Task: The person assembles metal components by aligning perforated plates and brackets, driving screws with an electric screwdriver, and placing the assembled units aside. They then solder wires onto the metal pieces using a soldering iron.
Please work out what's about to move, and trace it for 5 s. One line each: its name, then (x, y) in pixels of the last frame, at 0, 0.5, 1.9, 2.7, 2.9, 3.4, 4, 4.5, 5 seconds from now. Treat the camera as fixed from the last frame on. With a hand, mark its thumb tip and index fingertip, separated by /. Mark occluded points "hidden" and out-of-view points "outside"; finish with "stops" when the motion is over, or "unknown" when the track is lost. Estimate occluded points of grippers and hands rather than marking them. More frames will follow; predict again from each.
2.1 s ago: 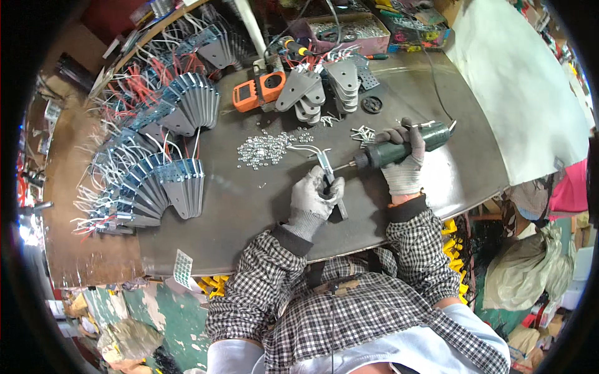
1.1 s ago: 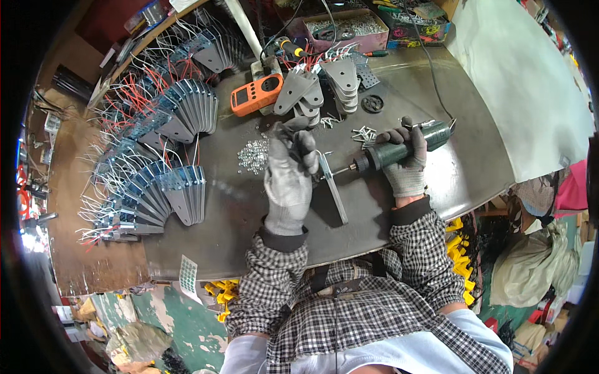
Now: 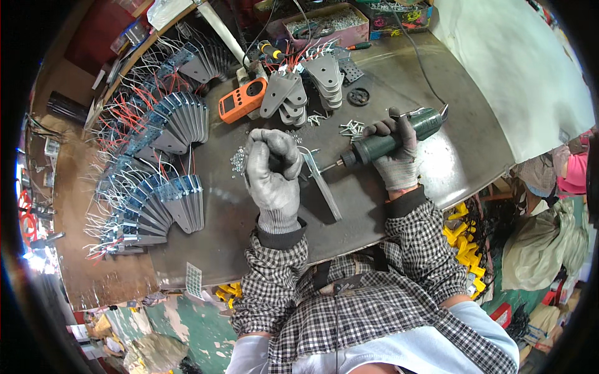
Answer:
dark green electric screwdriver: (393, 139) (394, 140) (386, 142) (388, 145) (398, 152) (389, 146) (386, 143) (383, 145) (381, 145)
gray bracket assembly with white wires: (323, 187) (323, 187) (323, 187) (305, 200) (300, 180) (312, 184) (311, 179) stops
left hand: (249, 141)/(273, 148) (285, 133)/(296, 142) (255, 104)/(249, 88) (299, 187)/(306, 171) (299, 188)/(291, 164) (326, 206)/(313, 165) (326, 206)/(317, 167) (327, 204)/(317, 167) (233, 177)/(234, 174)
right hand: (405, 122)/(394, 111) (405, 123)/(395, 113) (392, 130)/(382, 118) (399, 126)/(390, 113) (413, 131)/(402, 118) (399, 123)/(392, 113) (402, 120)/(394, 114) (399, 123)/(392, 119) (398, 124)/(391, 117)

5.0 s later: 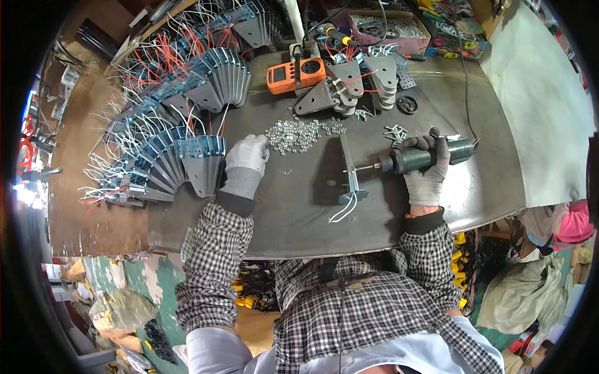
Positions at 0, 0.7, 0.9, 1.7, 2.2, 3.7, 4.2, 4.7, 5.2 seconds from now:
dark green electric screwdriver: (427, 155) (426, 156) (426, 156) (428, 155) (428, 141) (491, 162) stops
gray bracket assembly with white wires: (350, 170) (349, 169) (349, 169) (345, 171) (343, 170) (336, 166) (193, 164) stops
gray triangular bracket with red wires: (315, 99) (315, 99) (315, 99) (315, 99) (315, 99) (315, 99) (315, 99) (315, 95) (323, 142)
left hand: (263, 148)/(264, 146) (342, 174)/(339, 167) (340, 175)/(338, 167) (337, 168)/(341, 173) (323, 154)/(332, 170) (334, 185)/(322, 148) (210, 176)/(180, 169) (326, 117)/(310, 89) (312, 141)/(329, 123)
right hand: (443, 140)/(437, 132) (442, 140)/(435, 132) (442, 140)/(435, 135) (444, 141)/(438, 132) (423, 134)/(426, 129) (433, 136)/(434, 122) (432, 136)/(431, 123) (425, 138)/(425, 125) (429, 71)/(428, 61)

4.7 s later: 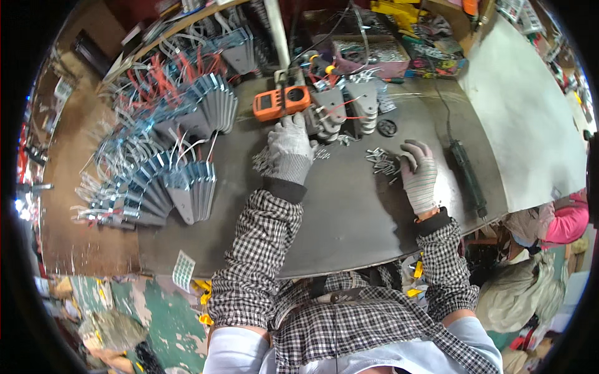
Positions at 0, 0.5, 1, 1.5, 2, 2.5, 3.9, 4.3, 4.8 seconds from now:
gray triangular bracket with red wires: (301, 122) (311, 169) (347, 205) (339, 209) (340, 206) (345, 204) (405, 157) (443, 148) (367, 182)
perforated metal plate: hidden (400, 97) (329, 182) (328, 187) (331, 179) (341, 176) (405, 131) (444, 133) hidden
left hand: (312, 143)/(296, 116) (301, 168)/(316, 150) (343, 201)/(349, 194) (335, 195)/(342, 186) (341, 193)/(349, 191) (332, 186)/(347, 181) (407, 165)/(397, 156) (398, 98)/(396, 91) (332, 167)/(327, 164)
right hand: (406, 159)/(406, 147) (410, 95)/(409, 85) (405, 156)/(410, 152) (399, 188)/(388, 176) (406, 163)/(400, 159) (367, 177)/(364, 169) (400, 180)/(406, 141) (437, 160)/(450, 135) (374, 206)/(368, 156)

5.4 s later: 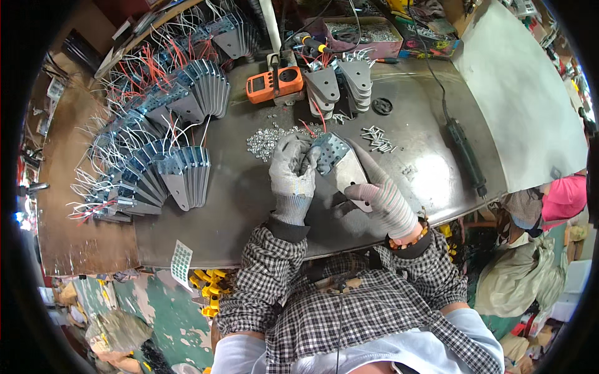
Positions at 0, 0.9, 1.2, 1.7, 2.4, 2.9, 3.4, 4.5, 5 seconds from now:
dark green electric screwdriver: (466, 156) (466, 156) (466, 156) (466, 156) (481, 145) (413, 156) (409, 157) (408, 158) (408, 153)
gray triangular bracket with red wires: (348, 172) (337, 172) (338, 171) (335, 172) (331, 184) stops
perforated metal plate: (328, 152) (327, 157) (328, 155) (325, 157) (324, 160) (326, 161) (324, 162) (322, 161) (319, 161)
left hand: (315, 151)/(309, 146) (282, 158)/(278, 165) (286, 153)/(281, 156) (325, 172)/(324, 166) (324, 177)/(328, 164) (326, 178)/(330, 165) (308, 173)/(309, 156) (330, 177)/(323, 164) (336, 175)/(325, 175)
right hand: (355, 193)/(345, 145) (340, 202)/(345, 158) (341, 201)/(345, 158) (338, 202)/(345, 158) (471, 151)/(471, 134) (420, 142)/(416, 132) (418, 143)/(414, 137) (418, 146)/(413, 138) (416, 141)/(413, 138)

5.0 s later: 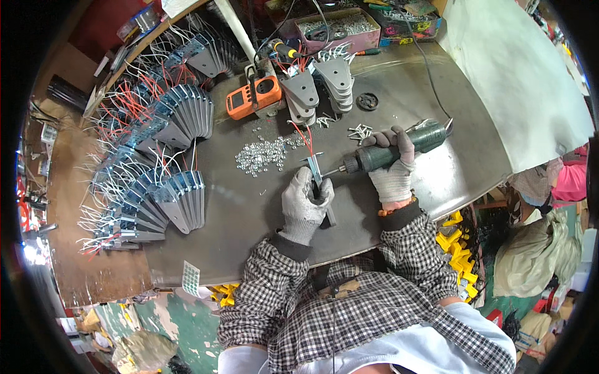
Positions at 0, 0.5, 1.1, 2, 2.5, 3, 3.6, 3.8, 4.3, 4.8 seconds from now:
gray triangular bracket with red wires: (322, 190) (320, 190) (323, 179) (323, 182) (321, 180) (319, 183) (319, 183) (318, 183) (316, 186) (312, 182)
perforated metal plate: (316, 168) (317, 167) (332, 190) (331, 193) (329, 193) (326, 193) (328, 193) (327, 192) (324, 196) (319, 201)
perforated metal plate: (310, 167) (307, 169) (326, 196) (323, 199) (322, 201) (320, 202) (322, 201) (322, 201) (319, 203) hidden
left hand: (325, 181)/(314, 184) (300, 170)/(308, 162) (323, 204)/(312, 199) (321, 194)/(309, 171) (281, 166)/(278, 166) (306, 185)/(306, 180) (310, 190)/(307, 180) (307, 188)/(305, 180) (307, 178)/(308, 185) (298, 180)/(307, 182)
right hand: (403, 136)/(400, 132) (408, 134)/(394, 125) (416, 137)/(405, 125) (407, 139)/(398, 130) (405, 139)/(394, 129) (404, 140)/(393, 130) (405, 139)/(396, 131) (406, 140)/(398, 132) (403, 138)/(394, 129) (392, 141)/(391, 139)

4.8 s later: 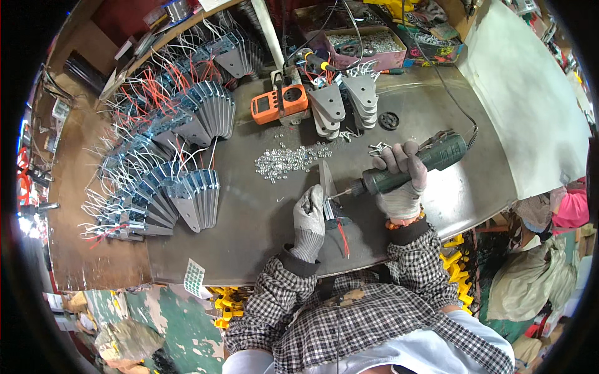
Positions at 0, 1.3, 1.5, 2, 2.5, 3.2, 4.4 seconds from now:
dark green electric screwdriver: (412, 166) (466, 173) (466, 173) (466, 173) (466, 173) (466, 173) hidden
gray triangular bracket with red wires: (328, 192) (177, 198) (181, 198) (194, 195) (188, 170) (179, 183) (179, 183)
perforated metal plate: (333, 210) (173, 183) (178, 186) (189, 183) (181, 160) (169, 170) (169, 170)
stack of gray wired bracket assemblies: (197, 199) (197, 199) (197, 199) (199, 192) (193, 168) (192, 177) (192, 177)
left hand: (316, 188)/(324, 191) (197, 187)/(160, 188) (200, 194)/(162, 197) (191, 213)/(200, 203) (196, 192)/(197, 183) (207, 233)/(203, 222) (373, 125)/(355, 108)
right hand: (414, 160)/(412, 157) (421, 152)/(429, 129) (332, 180)/(329, 149) (194, 223)/(214, 188) (182, 192)/(211, 162) (321, 124)/(328, 99) (399, 96)/(392, 91)

